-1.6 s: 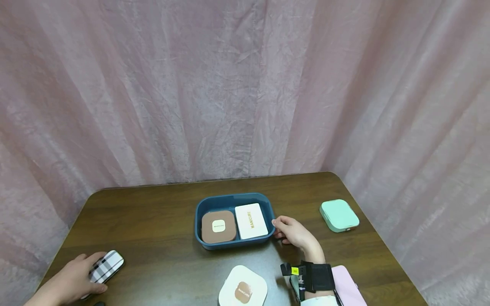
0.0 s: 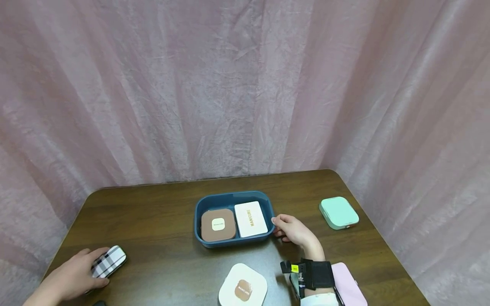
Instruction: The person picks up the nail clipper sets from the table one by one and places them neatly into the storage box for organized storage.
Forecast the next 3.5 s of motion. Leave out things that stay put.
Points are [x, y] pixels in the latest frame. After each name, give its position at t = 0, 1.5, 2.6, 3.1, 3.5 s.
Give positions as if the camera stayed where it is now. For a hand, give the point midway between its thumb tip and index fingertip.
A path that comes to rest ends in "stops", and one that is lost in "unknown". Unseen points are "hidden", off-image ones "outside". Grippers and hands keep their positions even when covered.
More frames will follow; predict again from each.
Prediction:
plaid nail clipper case: [109, 262] [166, 227] [215, 210] [220, 211] [221, 209]
left hand: [111, 264] [170, 228] [214, 211] [220, 211] [218, 209]

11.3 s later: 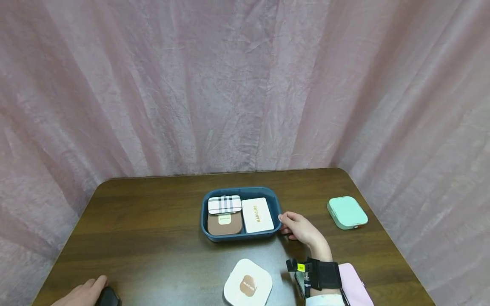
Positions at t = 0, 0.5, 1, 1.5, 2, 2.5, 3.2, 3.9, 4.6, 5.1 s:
black nail clipper case: hidden hidden [117, 289] [145, 274] [172, 257] [192, 244] [224, 226] [232, 222] stops

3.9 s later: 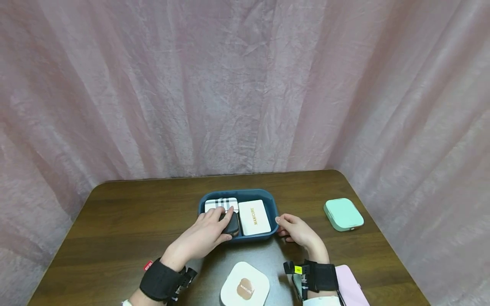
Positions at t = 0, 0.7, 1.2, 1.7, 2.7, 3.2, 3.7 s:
left hand: [231, 222] [234, 219] [236, 221] [236, 222] [230, 223] [210, 207] [200, 220]

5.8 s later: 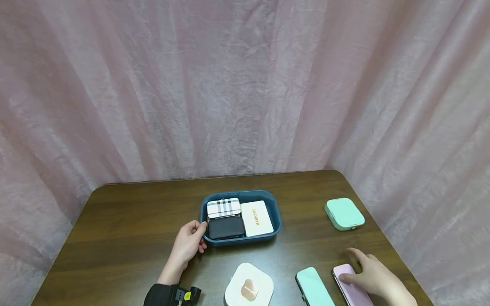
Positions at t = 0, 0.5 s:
right hand: [340, 261] [340, 274]

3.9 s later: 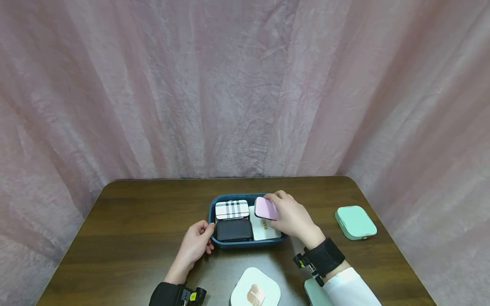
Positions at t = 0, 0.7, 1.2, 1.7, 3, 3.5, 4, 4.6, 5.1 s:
pink nail clipper case: [269, 209] [261, 208] [260, 210] [260, 209] stops
right hand: [265, 209] [261, 209] [260, 210] [260, 209] [257, 208] [257, 208] [274, 210] [297, 241] [312, 272]

